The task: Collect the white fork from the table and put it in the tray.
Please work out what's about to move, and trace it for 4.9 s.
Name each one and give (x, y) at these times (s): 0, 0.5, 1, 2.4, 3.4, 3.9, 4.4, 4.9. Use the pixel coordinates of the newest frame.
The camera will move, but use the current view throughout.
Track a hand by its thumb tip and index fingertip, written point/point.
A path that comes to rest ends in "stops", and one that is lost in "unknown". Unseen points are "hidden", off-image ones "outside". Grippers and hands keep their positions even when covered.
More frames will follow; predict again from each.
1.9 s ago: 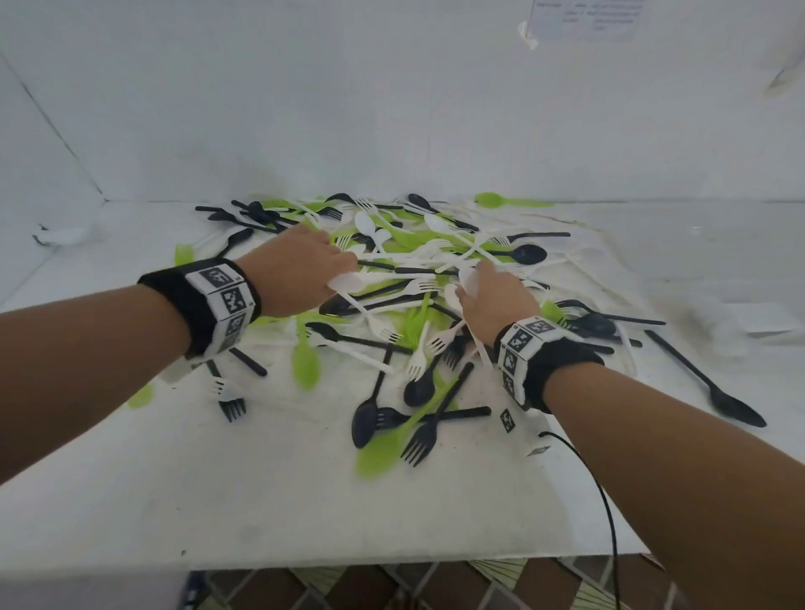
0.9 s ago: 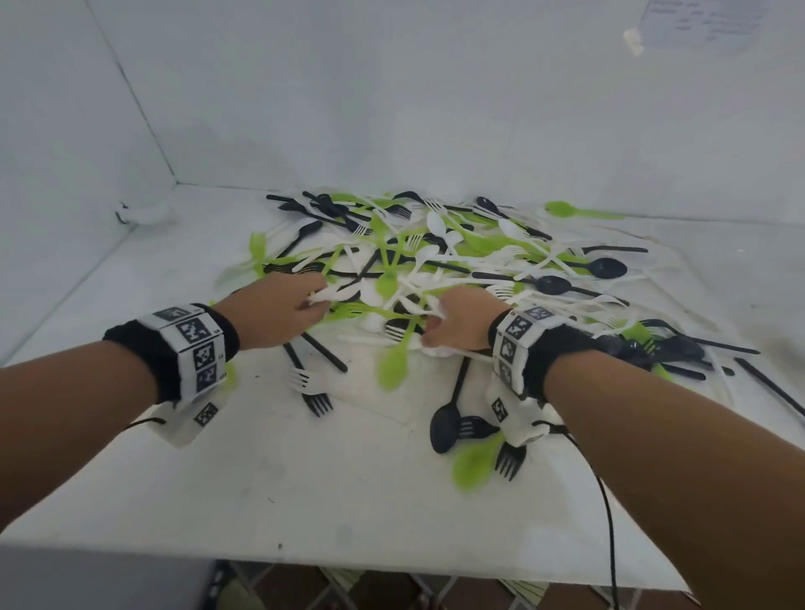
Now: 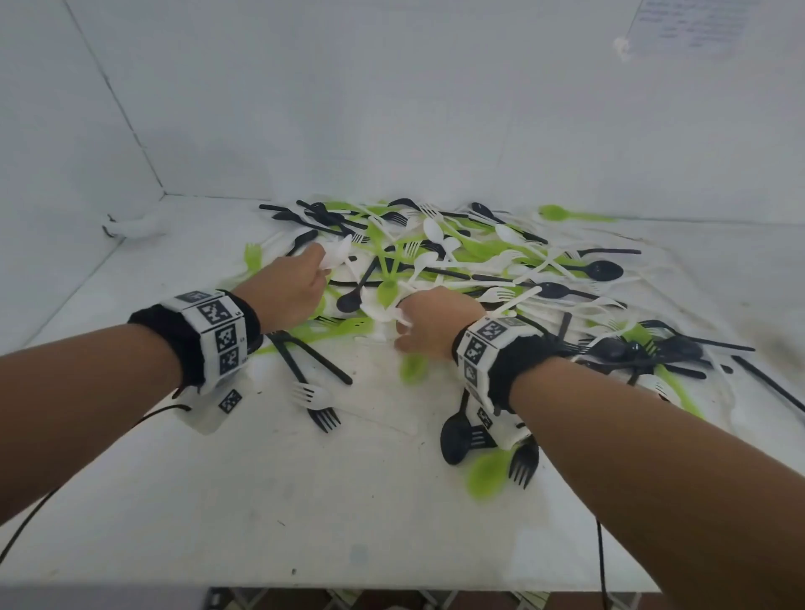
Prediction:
bunch of white plastic cutlery: (335, 254) (300, 270) (376, 327) (245, 178) (290, 231) (269, 210) (232, 236) (305, 239)
bunch of white plastic spoons: (387, 311) (352, 288) (416, 224) (346, 290) (353, 233) (344, 222) (341, 217) (382, 223)
left hand: (324, 268)/(313, 279) (295, 284)/(276, 292) (365, 336)/(362, 323) (276, 190)/(252, 191) (286, 247)/(268, 250) (275, 226)/(270, 234) (238, 234)/(229, 235) (296, 258)/(285, 258)
right hand: (397, 336)/(409, 331) (368, 302)/(379, 301) (410, 239)/(411, 252) (377, 289)/(364, 290) (359, 248)/(362, 264) (341, 237)/(350, 247) (338, 231)/(354, 231) (377, 238)/(385, 243)

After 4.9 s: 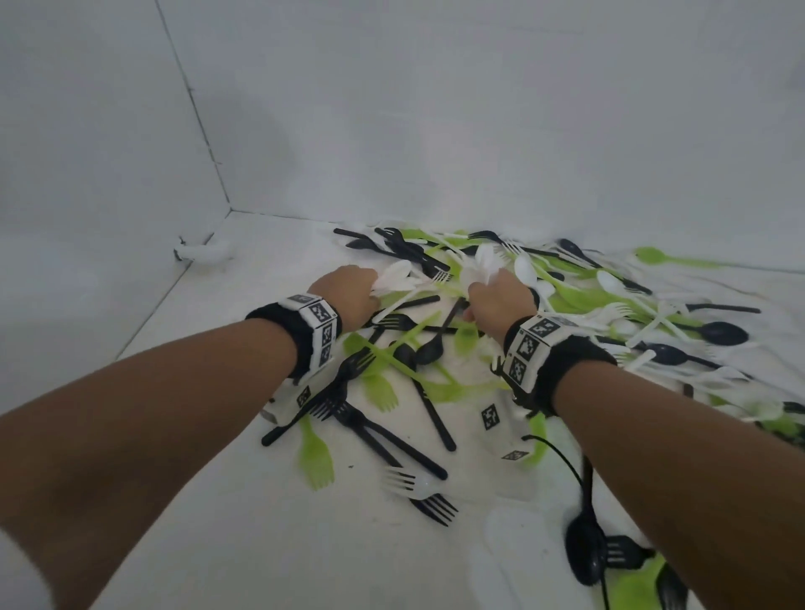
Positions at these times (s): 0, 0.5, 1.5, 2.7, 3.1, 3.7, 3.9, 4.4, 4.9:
bunch of white plastic cutlery: (394, 278) (471, 250) (425, 267) (537, 300) (513, 234) (565, 250) (559, 255) (571, 287) (573, 312)
bunch of white plastic spoons: (482, 267) (555, 253) (470, 325) (646, 298) (643, 284) (620, 296) (639, 295) (637, 298) (655, 314)
left hand: (382, 298)/(370, 298) (460, 264)/(457, 280) (425, 291)/(422, 300) (521, 321)/(505, 316) (512, 251)/(491, 264) (588, 289)/(568, 298) (577, 291)/(563, 291) (575, 313)/(582, 319) (588, 336)/(590, 347)
right hand: (476, 285)/(481, 289) (539, 269)/(549, 272) (489, 353)/(495, 339) (641, 313)/(640, 315) (638, 289)/(623, 301) (596, 285)/(574, 289) (624, 283)/(607, 296) (639, 280)/(622, 278) (653, 292)/(629, 303)

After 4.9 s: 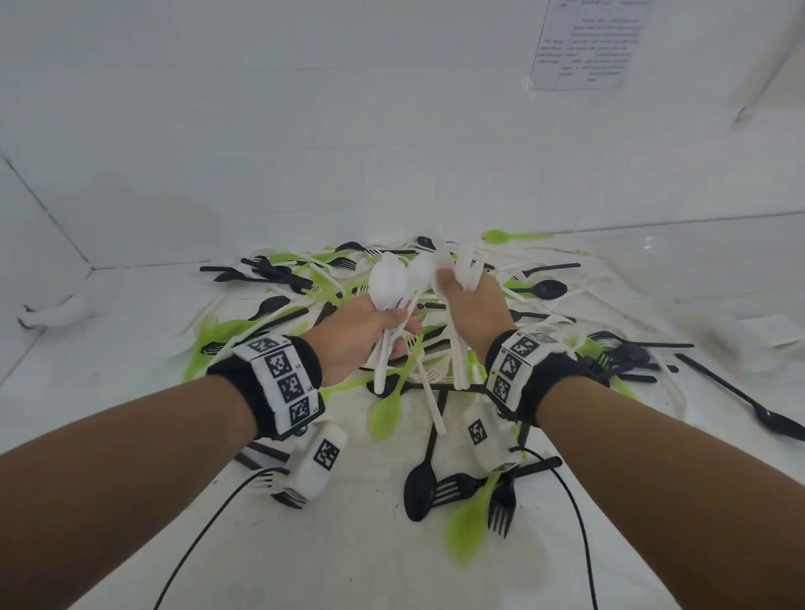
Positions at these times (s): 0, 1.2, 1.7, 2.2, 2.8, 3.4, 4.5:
bunch of white plastic cutlery: (390, 296) (376, 266) (393, 274) (356, 267) (377, 312) (338, 314) (350, 320)
bunch of white plastic spoons: (455, 283) (461, 272) (431, 272) (432, 274) (412, 284) (411, 273) (387, 284)
left hand: (405, 313)/(413, 321) (374, 284)/(376, 299) (390, 284)/(399, 266) (350, 274)/(357, 287) (390, 290)/(393, 285) (343, 283)/(342, 273) (370, 275)/(354, 275)
right hand: (446, 265)/(437, 278) (451, 259)/(443, 271) (414, 258)/(401, 263) (427, 260)/(417, 264) (390, 270)/(377, 281) (394, 279)/(404, 267) (357, 305)/(343, 300)

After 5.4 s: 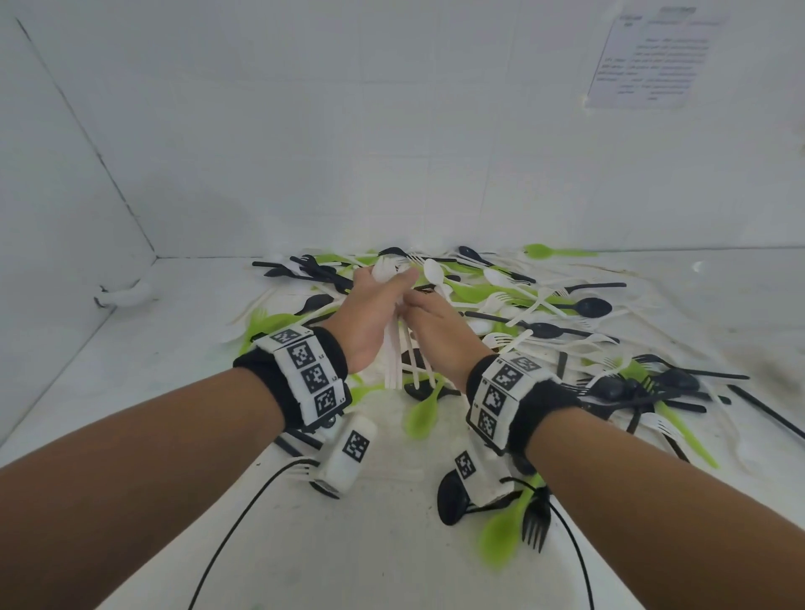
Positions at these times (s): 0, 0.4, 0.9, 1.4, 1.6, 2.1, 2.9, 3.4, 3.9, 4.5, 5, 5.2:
bunch of white plastic cutlery: (396, 321) (388, 320) (379, 277) (497, 307) (574, 309) (741, 316) outside outside outside outside outside outside
left hand: (418, 267)/(391, 269) (378, 250)/(369, 258) (377, 266)/(384, 257) (479, 313)/(491, 292) (559, 315)/(564, 295) (722, 319)/(734, 302) outside/(803, 317) outside/(793, 335) outside/(800, 336) outside/(801, 336) (768, 342)/(769, 333) (769, 341)/(769, 333)
right hand: (405, 304)/(400, 327) (402, 287)/(441, 251) (394, 292)/(389, 325) (523, 321)/(521, 303) (599, 318)/(591, 298) (764, 324)/(746, 307) outside outside outside outside outside outside

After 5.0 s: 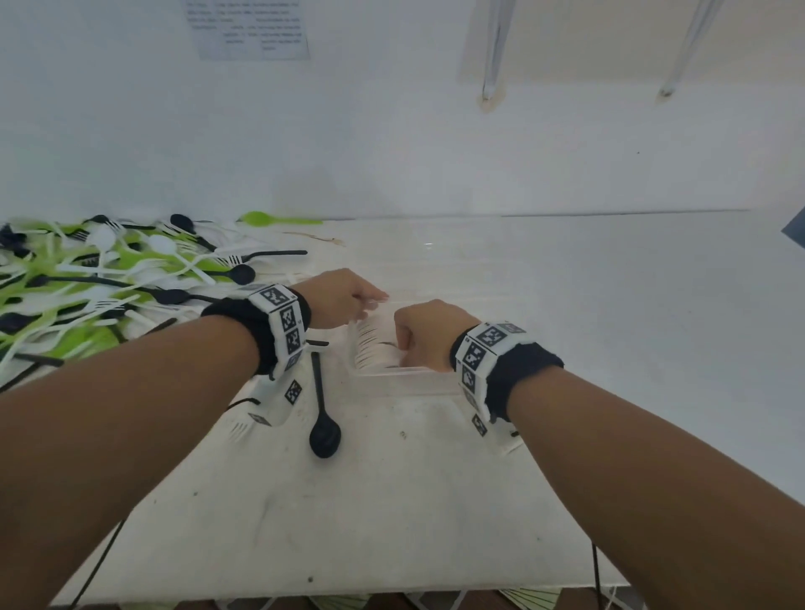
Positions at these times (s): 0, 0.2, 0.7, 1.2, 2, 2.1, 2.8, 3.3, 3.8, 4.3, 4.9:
left hand: (362, 308)/(384, 299) (362, 307)/(384, 299) (365, 305)/(383, 297) (365, 306)/(385, 298) (252, 312)/(236, 275) (216, 318)/(202, 286) (123, 283)/(128, 284) (106, 287)/(107, 290) (144, 311)/(163, 314) (88, 283)/(108, 282) (154, 294)/(164, 276)
right hand: (406, 360)/(405, 349) (399, 362)/(406, 352) (395, 361)/(398, 340) (392, 356)/(394, 335) (265, 296)/(295, 270) (226, 308)/(262, 277) (195, 285)/(197, 283) (189, 271)/(192, 266) (180, 268)/(196, 268) (176, 249)/(190, 251) (212, 259)/(227, 259)

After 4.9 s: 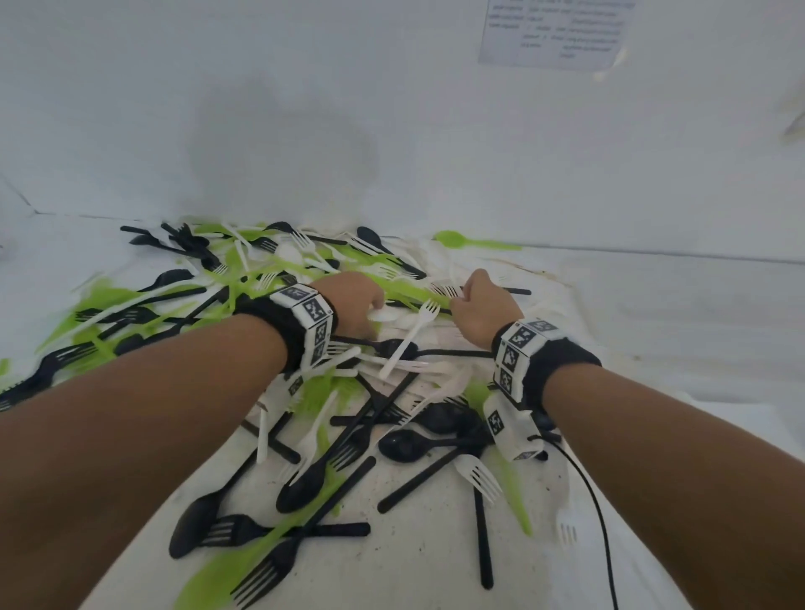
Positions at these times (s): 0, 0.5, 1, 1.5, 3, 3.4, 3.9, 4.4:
small bunch of white spoons: hidden (368, 222) (330, 279) (316, 285) (264, 267) (267, 269) (283, 248) (290, 238)
small bunch of white spoons: hidden hidden hidden (385, 277) (350, 245) (346, 247) (375, 250) (396, 239)
left hand: (380, 329)/(379, 305) (359, 217)/(367, 221) (324, 305)/(337, 268) (304, 301)/(311, 283) (265, 288)/(262, 273) (262, 290)/(259, 285) (287, 258)/(271, 250) (290, 253)/(288, 252)
right hand: (458, 298)/(468, 297) (450, 314)/(445, 301) (432, 326)/(427, 321) (406, 283)/(411, 286) (367, 275)/(374, 260) (368, 266)/(369, 255) (370, 263)/(385, 276) (390, 259)/(402, 257)

